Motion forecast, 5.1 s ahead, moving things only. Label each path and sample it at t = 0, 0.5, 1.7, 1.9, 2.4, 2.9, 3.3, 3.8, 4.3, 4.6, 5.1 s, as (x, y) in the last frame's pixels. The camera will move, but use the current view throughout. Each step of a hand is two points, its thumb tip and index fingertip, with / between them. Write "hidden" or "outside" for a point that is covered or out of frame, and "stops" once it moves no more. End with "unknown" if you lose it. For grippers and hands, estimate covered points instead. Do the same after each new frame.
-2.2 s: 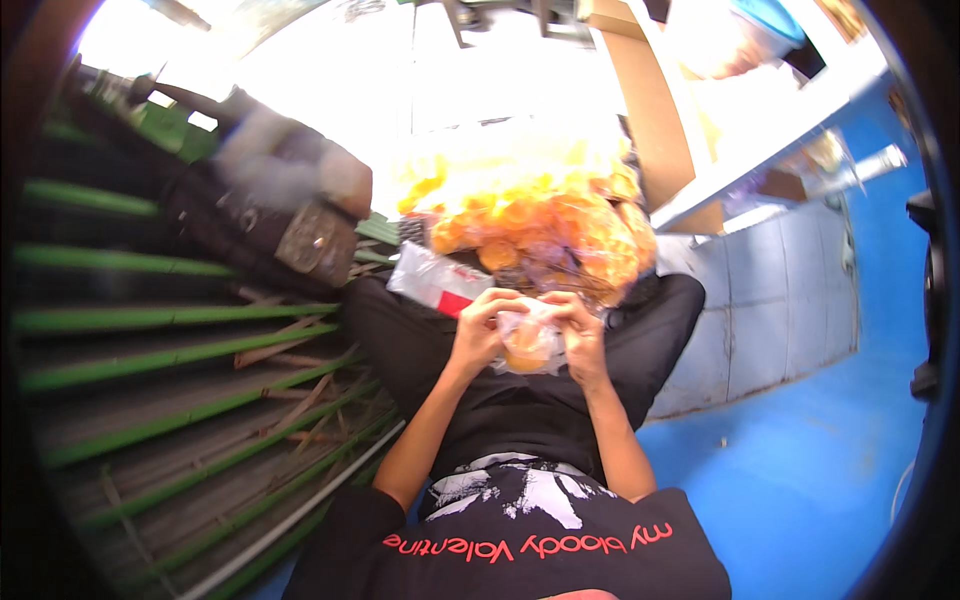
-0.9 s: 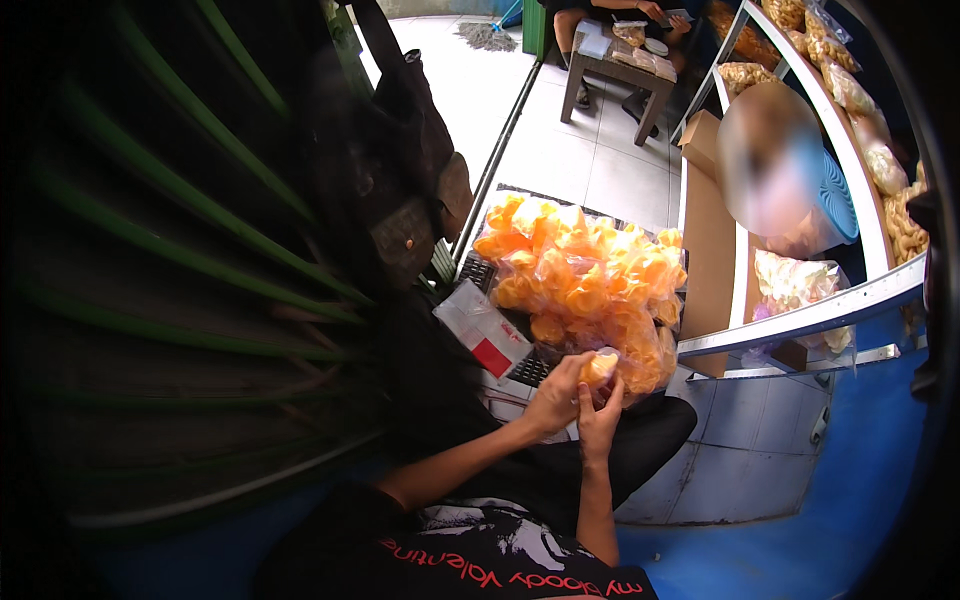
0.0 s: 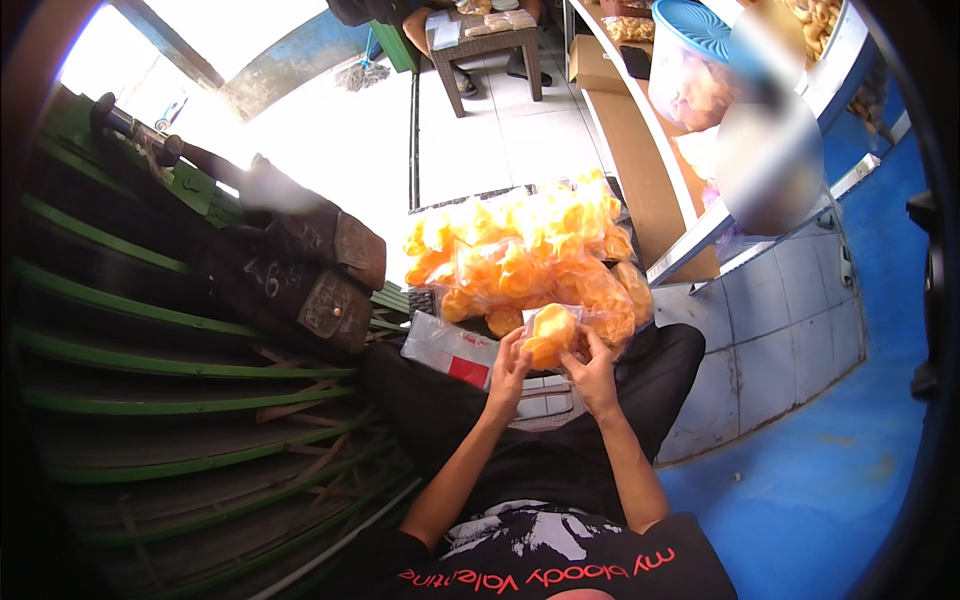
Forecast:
small filled bag of orange chips: (550, 336) (536, 210) (519, 222) stops
left hand: (527, 349)/(527, 330) (462, 361)/(478, 353) (479, 363)/(480, 359) (475, 359)/(481, 358) (514, 368)/(517, 356) (507, 404)/(507, 405) (510, 404)/(511, 406) (490, 368)/(516, 342) (475, 414)/(535, 410) (519, 462)/(561, 466) (545, 469)/(561, 474)
right hand: (556, 348)/(566, 325) (551, 206)/(536, 191) (524, 306)/(505, 286) (567, 369)/(558, 354) (562, 402)/(549, 389) (560, 394)/(552, 390) (557, 394)/(552, 394) (495, 475)/(493, 401) (481, 510)/(486, 444) (503, 498)/(507, 493) (496, 496)/(499, 493)

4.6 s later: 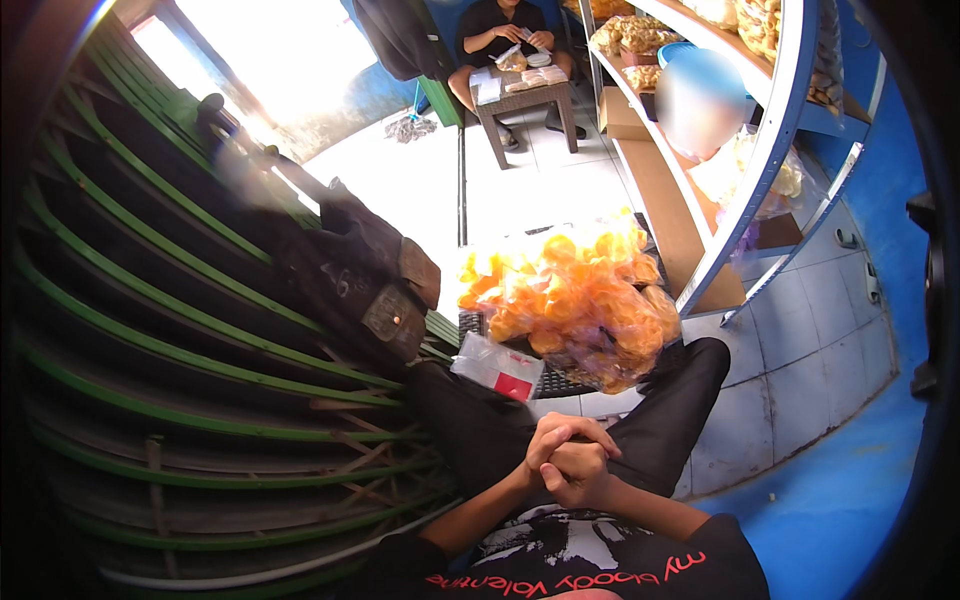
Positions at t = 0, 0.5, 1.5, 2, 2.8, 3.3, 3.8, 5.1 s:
left hand: (557, 432)/(595, 447) (580, 436)/(595, 451) (579, 497)/(588, 449) (633, 518)/(645, 481) (615, 481)/(624, 457) (572, 459)/(590, 453) (588, 492)/(597, 463) (494, 360)/(491, 361)
right hand: (540, 473)/(544, 471) (534, 469)/(537, 473) (566, 488)/(549, 495) (539, 466)/(534, 466) (519, 531)/(506, 509) (539, 426)/(536, 423) (539, 444)/(537, 454) (545, 407)/(538, 388)

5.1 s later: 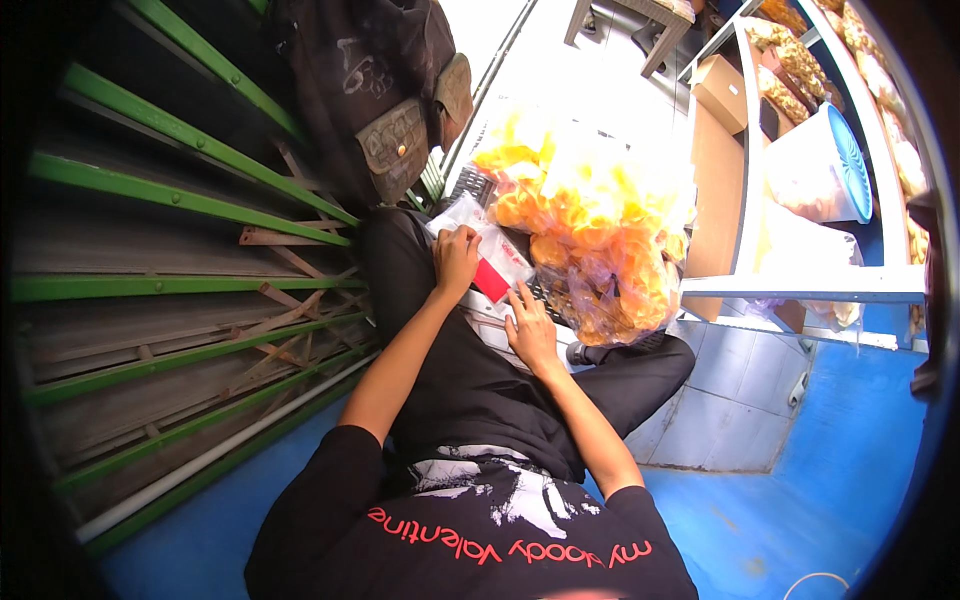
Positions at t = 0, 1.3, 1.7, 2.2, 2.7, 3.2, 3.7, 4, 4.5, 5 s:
small clear plastic bag: (468, 240) (534, 315) (529, 329) (530, 325) (535, 337) (525, 332) (528, 337) (530, 339) (532, 336) (522, 335)
left hand: (479, 238)/(474, 237) (522, 307)/(524, 310) (511, 304)/(517, 310) (502, 293)/(494, 311) (538, 338)/(532, 326) (525, 331)/(519, 328) (523, 342)/(522, 336) (522, 345)/(525, 339) (521, 339)/(519, 332) (517, 326)/(508, 322)
right hand: (510, 317)/(513, 294) (544, 326)/(547, 327) (560, 327)/(561, 332) (575, 324)/(567, 343) (541, 336)/(549, 348) (524, 343)/(530, 347) (526, 339)/(528, 341) (528, 345)/(538, 333) (537, 340)/(549, 325) (535, 338)/(538, 331)

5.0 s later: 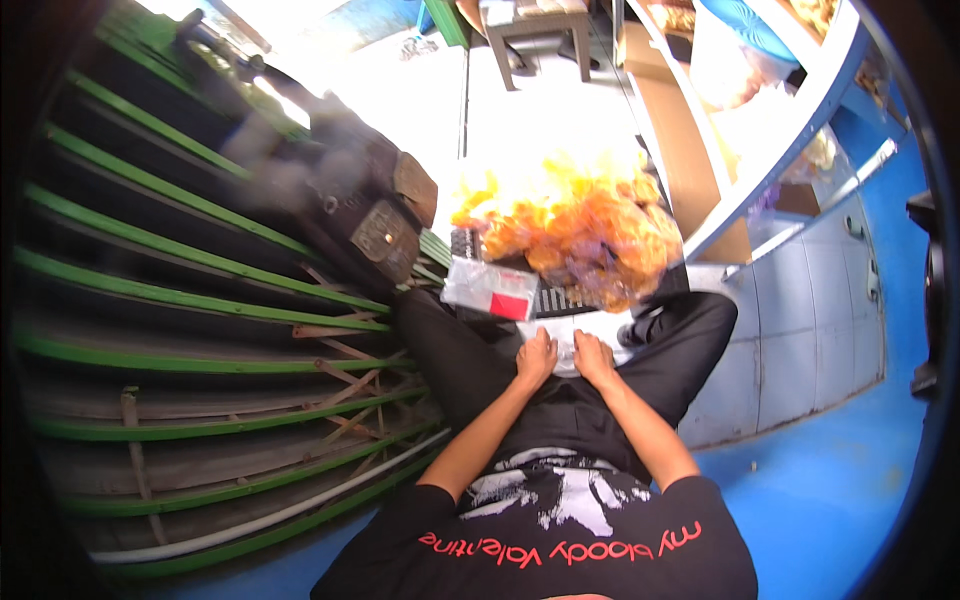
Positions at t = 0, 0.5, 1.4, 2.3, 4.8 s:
left hand: (556, 344)/(547, 344) (562, 339)/(552, 337) (561, 342)/(558, 335) (564, 355)/(563, 351) (580, 360)/(572, 348)

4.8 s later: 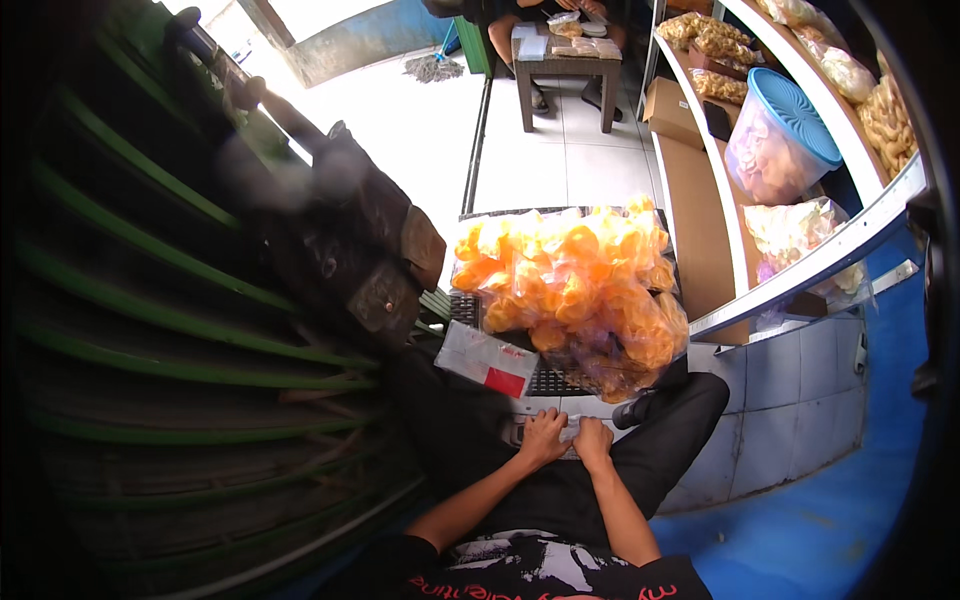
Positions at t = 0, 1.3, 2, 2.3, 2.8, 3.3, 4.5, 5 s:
small clear plastic bag: (570, 430) (545, 425) (569, 411) (577, 400) (573, 410) (565, 405) (552, 415) (546, 410)
metal tongs: hidden (615, 342) (609, 360) (626, 362) (607, 359) (610, 361) (607, 367) (608, 378)
left hand: (568, 438)/(562, 426) (556, 431)/(551, 402) (578, 420)/(579, 393) (572, 401)/(580, 379) (563, 411)/(574, 386) (562, 410)/(569, 386) (565, 429)/(556, 399) (560, 428)/(554, 393)
right hand: (580, 432)/(582, 426) (607, 380)/(615, 361) (626, 375)/(632, 365) (640, 370)/(646, 366) (613, 363)/(629, 362) (612, 365)/(625, 362) (620, 369)/(625, 373) (622, 384)/(620, 394)

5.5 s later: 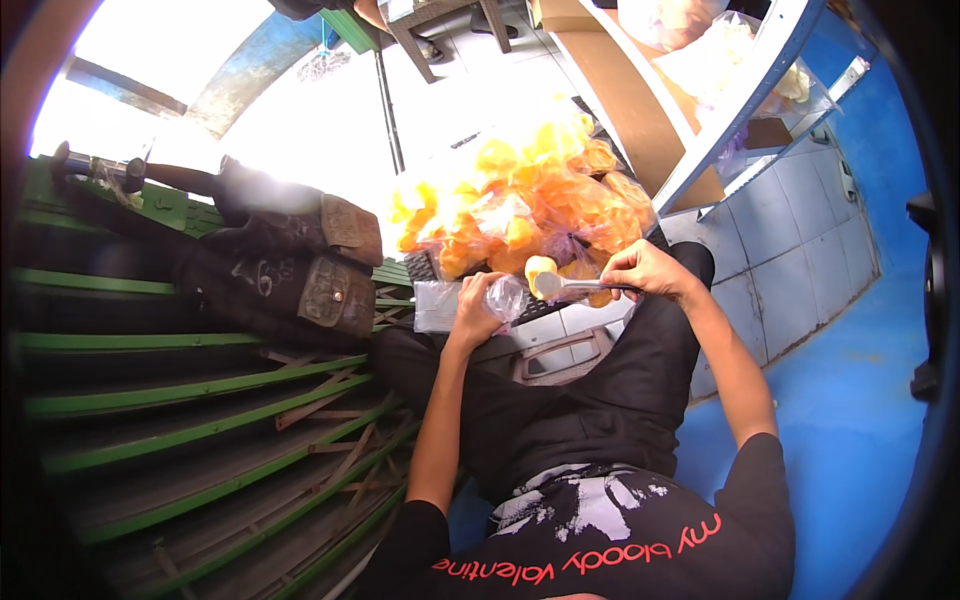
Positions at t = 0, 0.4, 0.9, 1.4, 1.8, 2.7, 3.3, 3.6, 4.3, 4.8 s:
small clear plastic bag: (506, 298) (519, 302) (539, 313) (547, 316) (551, 310) (522, 298) (529, 302) (533, 311) (548, 316) (541, 312)
metal tongs: (581, 285) (570, 297) (569, 301) (573, 303) (577, 299) (545, 305) (554, 310) (556, 321) (571, 318) (565, 316)
round orange chip: (538, 271) (535, 300) (544, 317) (552, 319) (554, 310) (525, 293) (534, 307) stops
left hand: (514, 308)/(505, 277) (529, 316)/(528, 279) (553, 337)/(554, 287) (554, 329)/(557, 284) (559, 317)/(563, 272) (533, 313)/(527, 315) (531, 307)/(514, 299) (535, 299)/(526, 300) (572, 341)/(557, 287) (535, 331)/(531, 300)
right hand: (603, 278)/(604, 287) (590, 287)/(596, 294) (584, 292)/(590, 297) (583, 296)/(594, 303) (584, 293)/(593, 301) (560, 309)/(562, 315) (560, 311)/(572, 315) (562, 327)/(573, 327) (579, 321)/(588, 319) (574, 324)/(589, 317)

